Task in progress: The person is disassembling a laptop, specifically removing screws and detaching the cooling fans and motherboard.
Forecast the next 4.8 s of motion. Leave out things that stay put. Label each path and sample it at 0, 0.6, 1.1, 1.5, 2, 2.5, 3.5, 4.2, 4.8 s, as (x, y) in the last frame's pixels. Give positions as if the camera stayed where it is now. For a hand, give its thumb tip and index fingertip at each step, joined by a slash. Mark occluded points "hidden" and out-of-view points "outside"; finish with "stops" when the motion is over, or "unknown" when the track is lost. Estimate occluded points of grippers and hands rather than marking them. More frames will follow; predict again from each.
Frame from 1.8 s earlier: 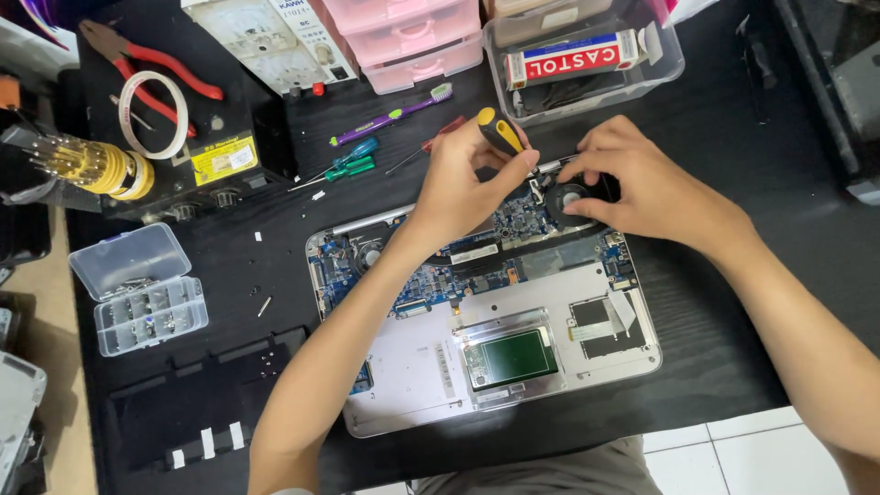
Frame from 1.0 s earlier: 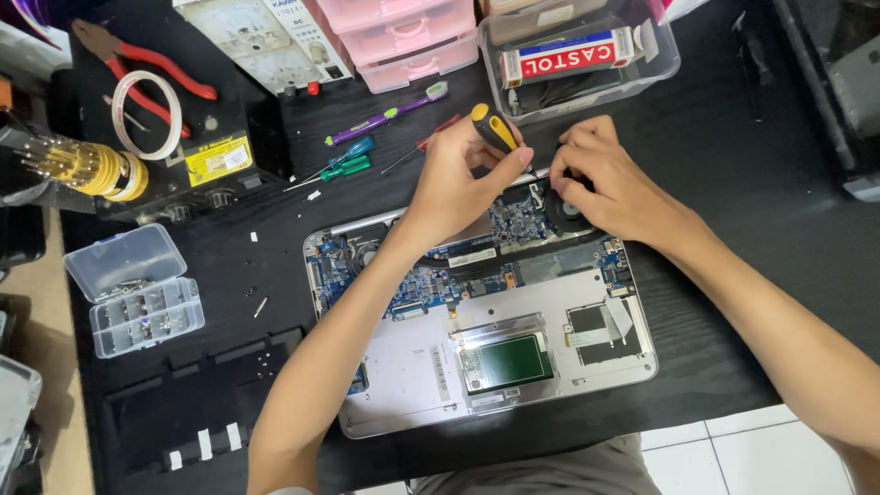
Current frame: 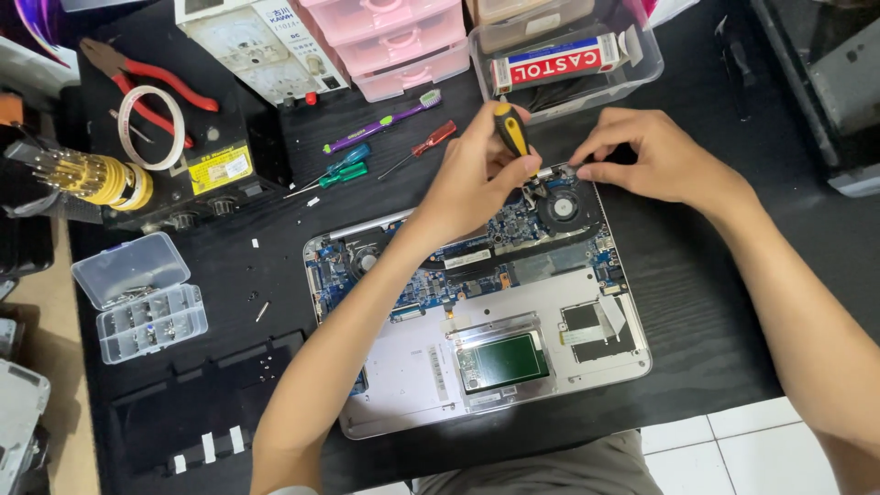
yellow and black screwdriver: (514, 135) (540, 128) (534, 126) (512, 130) (486, 148) (488, 150) (534, 166) (528, 174) (525, 172)
left hand: (538, 160)/(531, 124) (559, 148)/(559, 112) (554, 146)/(552, 113) (538, 154)/(533, 120) (512, 171)/(504, 138) (515, 173)/(507, 142) (549, 188)/(531, 170) (544, 200)/(515, 189) (517, 186)/(508, 188)
right hand: (578, 177)/(570, 167) (573, 175)/(572, 159) (578, 181)/(570, 162) (585, 237)/(567, 195) (561, 234)/(556, 184) (565, 231)/(561, 181) (567, 238)/(566, 191) stops

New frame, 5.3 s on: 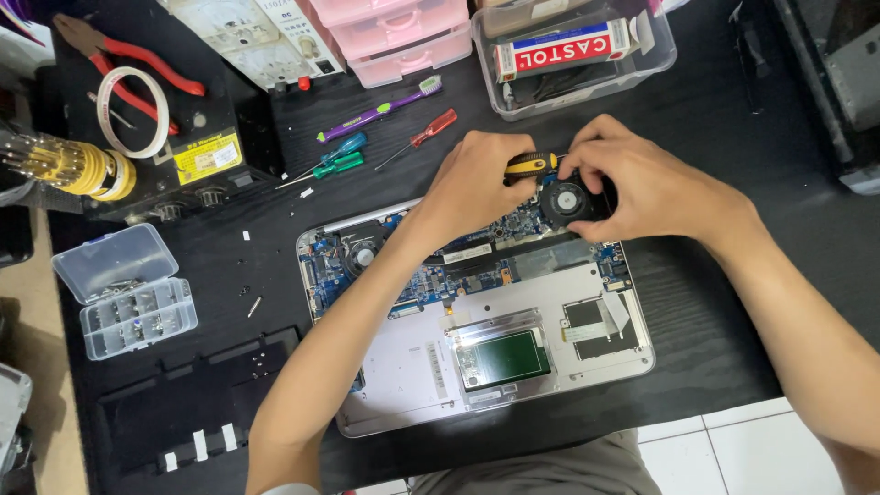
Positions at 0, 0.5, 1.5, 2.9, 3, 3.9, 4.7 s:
yellow and black screwdriver: (529, 165) (534, 192) (543, 182) (388, 125) (287, 158) (246, 222) (267, 236)
left hand: (521, 179)/(516, 182) (520, 199)/(556, 190) (524, 202)/(563, 177) (433, 138)/(444, 123) (309, 151)/(332, 149) (250, 227)/(244, 198) (276, 240)/(262, 216)
right hand: (576, 230)/(573, 192) (583, 232)/(572, 184) (602, 196)/(580, 156) (591, 173)/(580, 140) (578, 154)/(570, 146) (416, 264)/(389, 201) (478, 244)/(436, 184)

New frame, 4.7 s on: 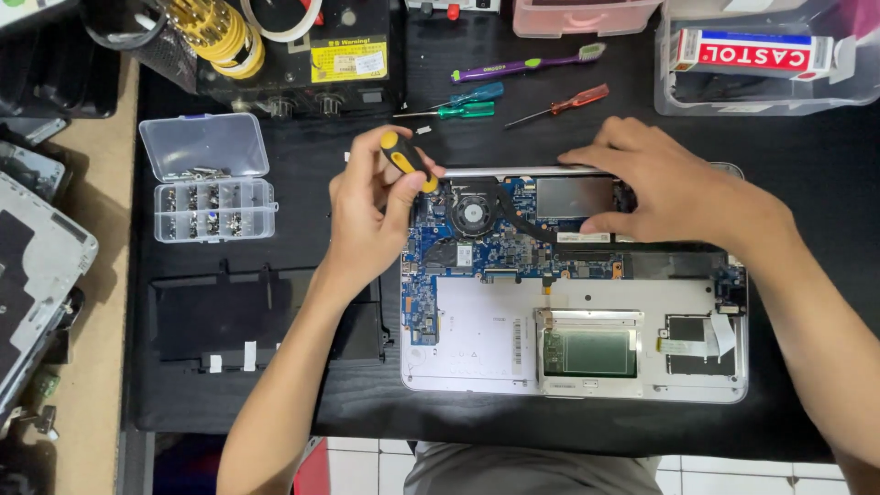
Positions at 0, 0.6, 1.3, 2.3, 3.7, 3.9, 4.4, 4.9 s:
yellow and black screwdriver: (408, 162) (470, 187) (480, 193) (485, 178) (492, 191) (500, 188) stops
left hand: (417, 170)/(410, 140) (476, 196)/(475, 165) (487, 209)/(486, 175) (496, 192)/(487, 165) (510, 196)/(479, 205) (508, 209)/(504, 203) (517, 200)/(528, 183) (517, 205)/(492, 199)
right hand: (588, 234)/(561, 159) (588, 235)/(562, 161) (587, 233)/(562, 162) (507, 191)/(490, 138) (475, 205)/(469, 186) (524, 178)/(471, 171) (501, 186)/(471, 181) (485, 211)/(481, 171)

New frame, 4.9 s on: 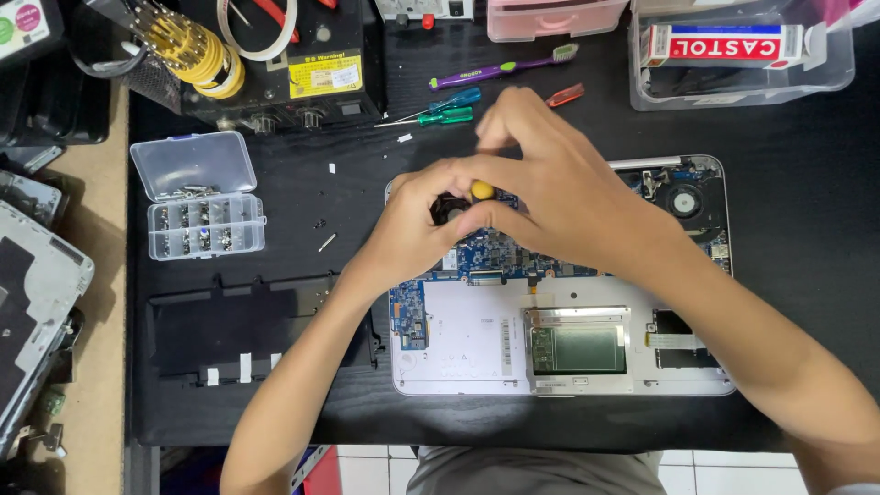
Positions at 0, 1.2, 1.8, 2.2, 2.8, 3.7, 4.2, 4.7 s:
yellow and black screwdriver: (481, 193) (479, 192) (479, 188) (479, 188) (476, 196) (475, 190) (496, 164) (519, 140)
left hand: (495, 209)/(470, 204) (495, 208)/(487, 194) (488, 211)/(480, 202) (489, 207)/(484, 205) (499, 225)/(486, 194) (488, 207)/(491, 199) (447, 166)/(475, 166) (477, 203)/(479, 198)
right hand: (457, 217)/(455, 177) (464, 205)/(449, 187) (505, 183)/(445, 170) (494, 184)/(445, 168) (489, 185)/(459, 189) (481, 193)/(474, 185) (491, 164)/(478, 139) (520, 145)/(503, 110)

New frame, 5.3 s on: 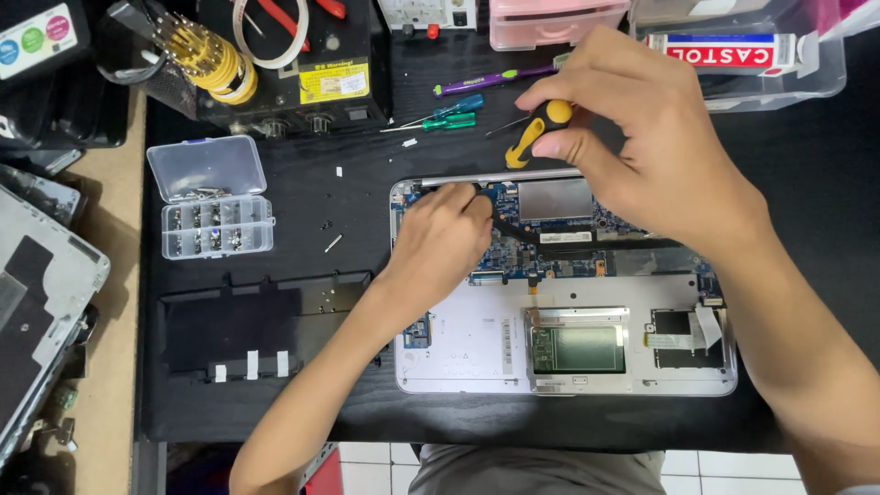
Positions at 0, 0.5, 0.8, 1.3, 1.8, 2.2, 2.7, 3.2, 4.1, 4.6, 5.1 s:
yellow and black screwdriver: (536, 133) (539, 135) (536, 139) (536, 139) (542, 137) (543, 133) (545, 128) (536, 137) (472, 211) (443, 190) (455, 198)
left hand: (480, 215)/(474, 224) (461, 222)/(466, 225) (455, 226)/(472, 229) (466, 210)/(473, 227) (464, 219)/(467, 214) (311, 219)/(315, 221) (311, 209)/(319, 216) (318, 209)/(317, 212) (479, 254)/(472, 230) (453, 203)/(455, 183) (467, 210)/(470, 197)
right hand: (532, 134)/(522, 104) (535, 138)/(521, 103) (531, 138)/(519, 107) (530, 139)/(517, 107) (533, 141)/(524, 109) (538, 142)/(531, 101) (535, 135)/(533, 97) (528, 143)/(516, 110) (458, 232)/(457, 211) (496, 211)/(492, 178) (496, 211)/(493, 177)

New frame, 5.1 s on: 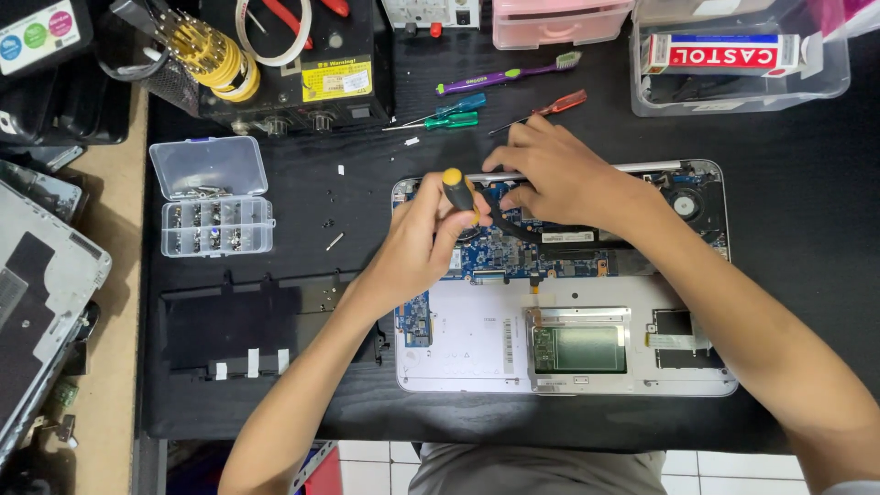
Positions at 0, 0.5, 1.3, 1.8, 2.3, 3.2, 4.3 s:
yellow and black screwdriver: (461, 195) (456, 189) (471, 204) (463, 212) (469, 208) (479, 216) (464, 207)
left hand: (472, 207)/(475, 194) (476, 212)/(462, 203) (498, 231)/(474, 202) (498, 238)/(467, 209) (480, 224)/(485, 210) (479, 223)/(476, 218) (485, 234)/(479, 219)
right hand: (500, 208)/(497, 175) (507, 154)/(491, 133) (469, 186)/(457, 208) (464, 200)/(439, 208) (501, 200)/(436, 193) (453, 241)/(470, 213) (487, 198)/(446, 186)

